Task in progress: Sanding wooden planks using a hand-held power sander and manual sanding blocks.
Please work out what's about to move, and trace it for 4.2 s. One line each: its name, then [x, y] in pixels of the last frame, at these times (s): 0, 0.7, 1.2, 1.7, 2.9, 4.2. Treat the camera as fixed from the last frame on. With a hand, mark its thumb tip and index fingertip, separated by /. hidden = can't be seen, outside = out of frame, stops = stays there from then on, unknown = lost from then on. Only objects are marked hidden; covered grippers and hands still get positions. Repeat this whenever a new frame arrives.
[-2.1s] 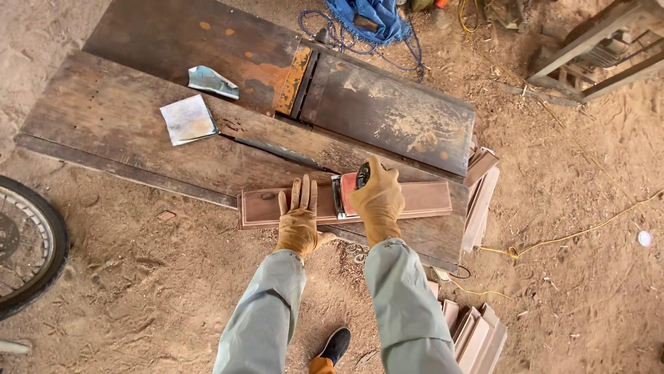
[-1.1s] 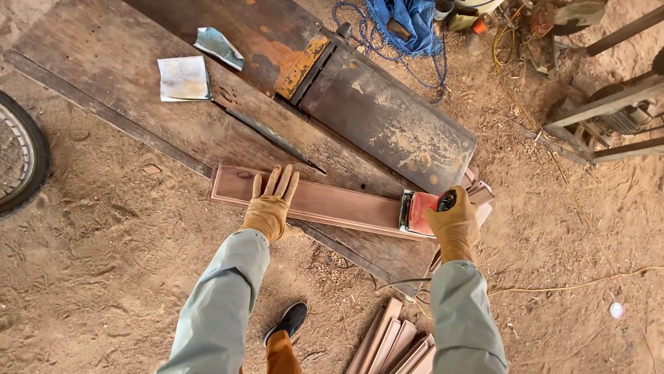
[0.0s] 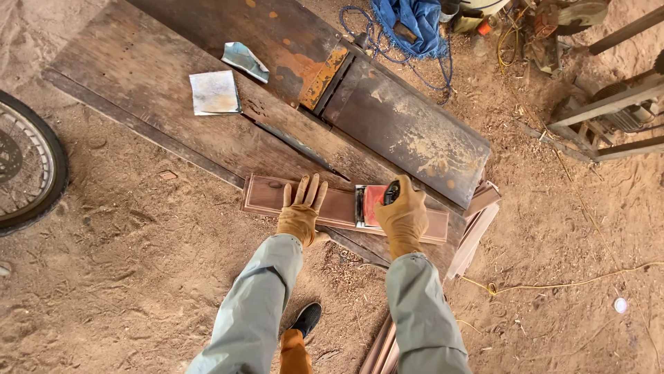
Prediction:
red and black power sander: [377, 205] [418, 211] [448, 220] [427, 216] [317, 200] [276, 192]
left hand: [334, 241]/[324, 182] [333, 241]/[325, 181] [333, 239]/[327, 179] [332, 238]/[326, 179] [247, 204]/[252, 200] [250, 201]/[254, 195]
right hand: [381, 199]/[397, 179] [425, 207]/[442, 191] [456, 217]/[472, 203] [432, 214]/[452, 197] [321, 194]/[335, 174] [268, 181]/[293, 164]

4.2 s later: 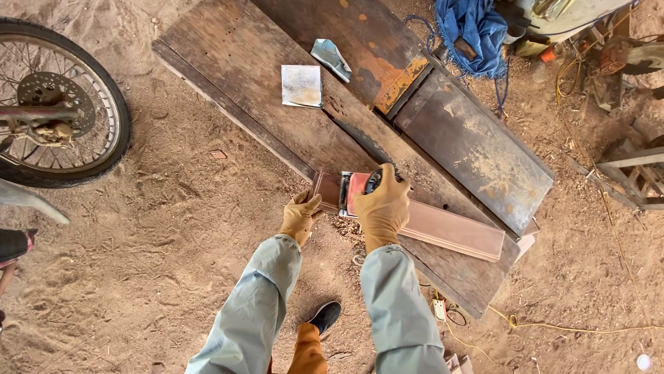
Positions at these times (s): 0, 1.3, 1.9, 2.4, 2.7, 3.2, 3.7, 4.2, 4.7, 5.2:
red and black power sander: [360, 192] [493, 237] [508, 246] [471, 230] [424, 217] [396, 207] [450, 224] [493, 243] [481, 241] [419, 220]
reddish wooden plank: [411, 218] [407, 220] [424, 225] [412, 220] [420, 229] [416, 228] [412, 223] [410, 224] [416, 226] [425, 230]
left hand: [317, 195]/[316, 190] [325, 194]/[315, 195] [338, 193]/[332, 191] [335, 195]/[325, 203] [334, 198]/[322, 200] [333, 200]/[322, 202] [331, 196]/[322, 203] [328, 195]/[318, 200] [333, 195]/[323, 198] [336, 197]/[326, 203]
right hand: [356, 181]/[381, 168] [506, 233]/[523, 221] [518, 244]/[533, 236] [477, 227]/[498, 209] [432, 210]/[448, 198] [398, 198]/[419, 182] [459, 218]/[477, 205] [508, 239]/[523, 230] [489, 239]/[510, 225] [425, 213]/[444, 199]

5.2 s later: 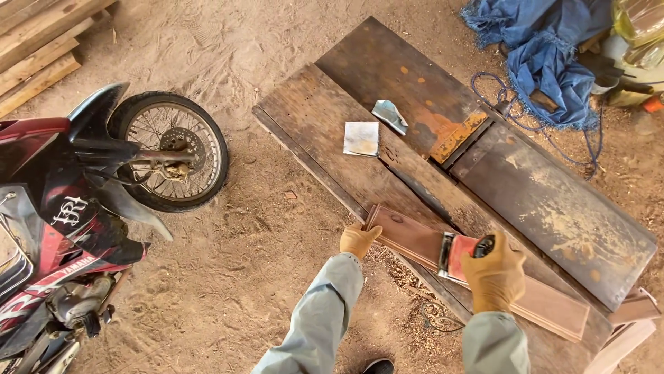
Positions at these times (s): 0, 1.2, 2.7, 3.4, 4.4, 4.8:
red and black power sander: [463, 257] [383, 215] [542, 271] [592, 299] [427, 234] [387, 210]
reddish wooden plank: [475, 272] [466, 266] [456, 251] [467, 259] [453, 255] [451, 251]
left hand: [381, 228]/[371, 234] [335, 212]/[372, 228] [365, 213]/[359, 211] [364, 216]/[358, 216] [360, 218]/[357, 219] [329, 199]/[357, 219]
right hand: [470, 249]/[492, 237] [382, 201]/[403, 194] [558, 265]/[578, 255] [600, 297]/[629, 289] [431, 230]/[451, 212] [388, 196]/[410, 187]

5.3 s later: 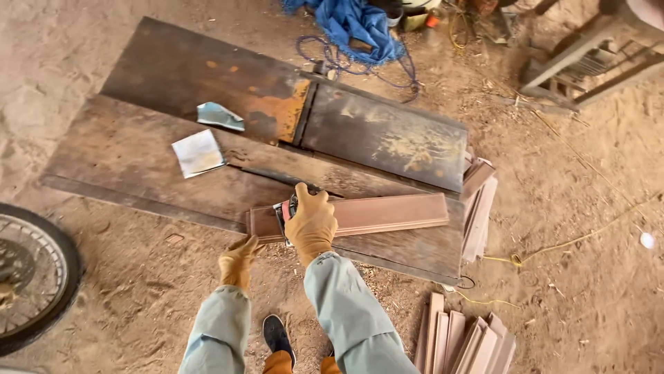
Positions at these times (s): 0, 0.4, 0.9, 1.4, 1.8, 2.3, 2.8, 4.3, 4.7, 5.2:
red and black power sander: [289, 213] [357, 216] [423, 208] [457, 204] [478, 203] [460, 204] [408, 218] [282, 220] [340, 209] [438, 199]
reddish wooden plank: [351, 217] [358, 217] [359, 216] [367, 216] [371, 215] [370, 216] [364, 220] [376, 217] [381, 217] [371, 226]
left hand: [251, 237]/[257, 237] [265, 234]/[261, 235] [269, 231]/[265, 232] [270, 229]/[266, 231] [270, 229]/[266, 231] [270, 230]/[266, 232] [276, 232]/[271, 236] [247, 232]/[283, 241] [291, 230]/[291, 246] [300, 242]/[287, 257]
right hand: [285, 203]/[300, 191] [354, 201]/[369, 191] [426, 202]/[438, 184] [465, 197]/[476, 181] [484, 198]/[497, 182] [465, 200]/[478, 179] [410, 214]/[423, 191] [282, 224]/[289, 207] [336, 199]/[350, 199] [436, 193]/[452, 181]

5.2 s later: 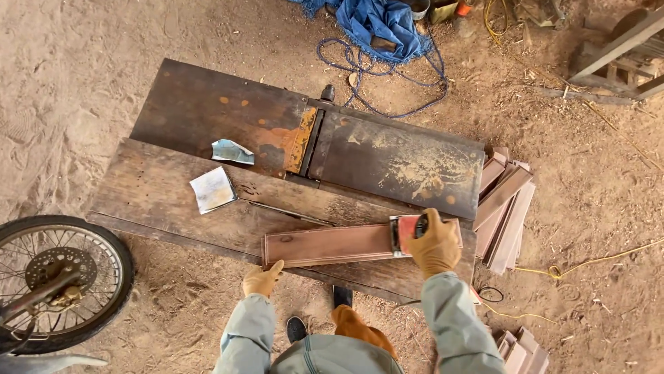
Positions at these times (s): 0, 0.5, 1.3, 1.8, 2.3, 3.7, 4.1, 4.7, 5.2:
red and black power sander: [410, 233] [450, 228] [431, 110] [329, 156] [325, 156] [341, 173] [324, 169] [305, 163] [305, 163]
reddish wooden plank: [359, 243] [364, 242] [367, 239] [369, 241] [366, 234] [327, 236] [327, 236] [327, 236] [327, 230]
white folded sandpaper: [213, 190] [213, 190] [213, 190] [213, 190] [213, 190] [213, 190] [215, 188] [378, 311] outside
left hand: [283, 262]/[274, 275] [280, 262]/[244, 264] [293, 260]/[258, 244] [302, 273]/[262, 248] [301, 276]/[258, 243] [247, 224]/[236, 192] [234, 206]/[233, 202] [326, 289]/[323, 264] [330, 249]/[325, 212]
right hand: [408, 227]/[426, 213] [451, 230]/[472, 204] [445, 132]/[430, 111] [339, 157]/[323, 134] [330, 159]/[316, 136] [352, 175]/[331, 148] [329, 183]/[321, 149] [396, 312]/[396, 307] outside

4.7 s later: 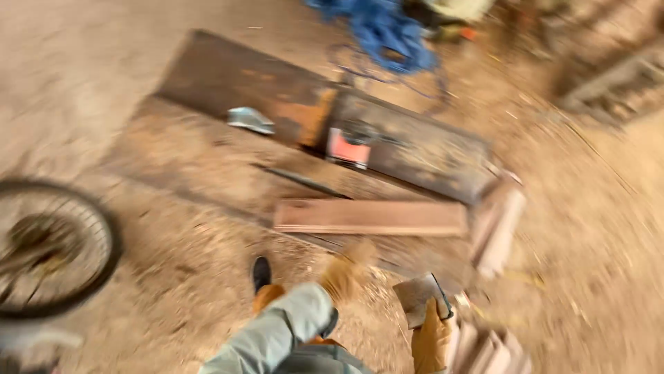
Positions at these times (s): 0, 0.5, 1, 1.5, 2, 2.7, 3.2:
reddish wooden plank: [370, 217] [366, 218] [395, 245] [412, 247] [409, 251] [407, 248] [401, 246]
white folded sandpaper: [421, 298] outside [491, 290] [497, 261] [472, 251] [476, 243] [491, 244]
left hand: [365, 273]/[365, 247] [366, 237]/[364, 200] [377, 271]/[391, 226] stops
right hand: [432, 305]/[430, 302] outside [464, 299]/[468, 289] [450, 278]/[444, 256] [433, 277]/[436, 251] [451, 275]/[440, 240] [455, 269]/[456, 243]

